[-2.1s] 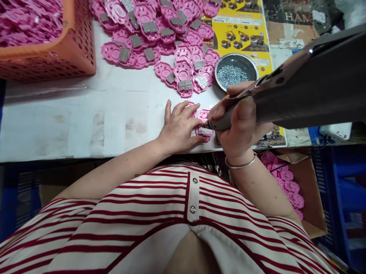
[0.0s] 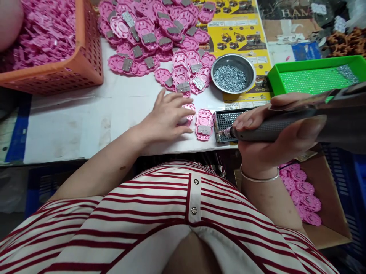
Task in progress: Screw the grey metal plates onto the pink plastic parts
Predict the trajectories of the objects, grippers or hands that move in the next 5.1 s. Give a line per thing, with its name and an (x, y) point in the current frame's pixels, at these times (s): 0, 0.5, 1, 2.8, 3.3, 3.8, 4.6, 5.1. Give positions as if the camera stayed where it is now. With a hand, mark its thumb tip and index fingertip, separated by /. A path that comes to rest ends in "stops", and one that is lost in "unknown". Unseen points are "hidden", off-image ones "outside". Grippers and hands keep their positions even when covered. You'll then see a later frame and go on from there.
grey electric screwdriver: (299, 124) (317, 133) (309, 135) (309, 129) (304, 126) (299, 123) (289, 99) (288, 99)
pink plastic part with grey plate: (204, 125) (199, 113) (181, 84) stops
pink plastic part: (187, 114) (185, 115) (183, 116) (202, 124) stops
grey metal plate: (183, 121) (181, 121) (180, 121) (201, 130) stops
left hand: (192, 129)/(194, 116) (201, 126)/(195, 112) (181, 122)/(184, 114) (209, 139)/(211, 123) (213, 143)/(206, 142) (204, 130)/(205, 127) (207, 131)/(206, 127) (208, 132)/(207, 125)
right hand: (313, 116)/(272, 99) (341, 136)/(297, 106) (328, 135)/(298, 111) (323, 123)/(281, 100) unknown

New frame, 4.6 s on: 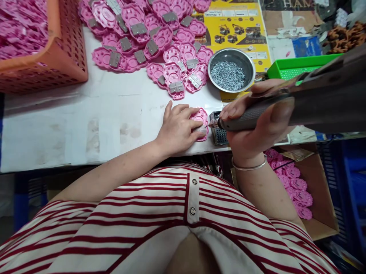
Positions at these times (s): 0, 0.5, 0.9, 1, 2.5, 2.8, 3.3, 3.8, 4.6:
grey electric screwdriver: (295, 103) (294, 103) (298, 125) (300, 123) (294, 91) (321, 102) (318, 102) (310, 118) (296, 119)
left hand: (204, 131)/(203, 127) (205, 132)/(204, 124) (207, 136)/(205, 134) (208, 137)/(205, 135) (203, 131)/(203, 129) (203, 131)/(202, 129) (203, 132)/(201, 129) (203, 142)/(199, 122) (202, 139)/(199, 127)
right hand: (281, 95)/(253, 90) (277, 105)/(252, 90) (311, 123)/(273, 88) (312, 120)/(275, 89) (249, 98)/(235, 95) (346, 76)/(312, 71) (315, 87)/(292, 81) (342, 108)/(312, 86) (283, 119)/(249, 100)

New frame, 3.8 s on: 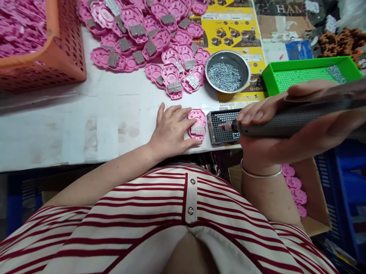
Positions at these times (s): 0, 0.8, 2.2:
grey electric screwdriver: (299, 116) (286, 117) (289, 104)
right hand: (326, 106)/(300, 86) (274, 117)/(244, 99) (256, 117)/(234, 96)

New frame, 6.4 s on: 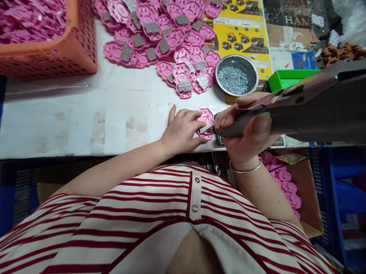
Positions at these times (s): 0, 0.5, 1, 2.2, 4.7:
grey electric screwdriver: (292, 113) (291, 106) (301, 109) (319, 113) (293, 92)
right hand: (251, 117)/(235, 100) (245, 116)/(231, 101) (261, 119)/(236, 97) (336, 101)/(301, 88) (246, 101)/(228, 92)

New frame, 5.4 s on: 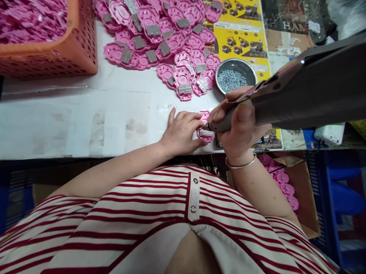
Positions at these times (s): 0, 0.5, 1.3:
grey electric screwdriver: (296, 99) (300, 99) (363, 180)
pink plastic part: (205, 126) (205, 127) (183, 90)
grey metal plate: (206, 133) (205, 133) (184, 91)
left hand: (205, 139)/(204, 128) (206, 140)/(204, 128) (188, 100)/(183, 83)

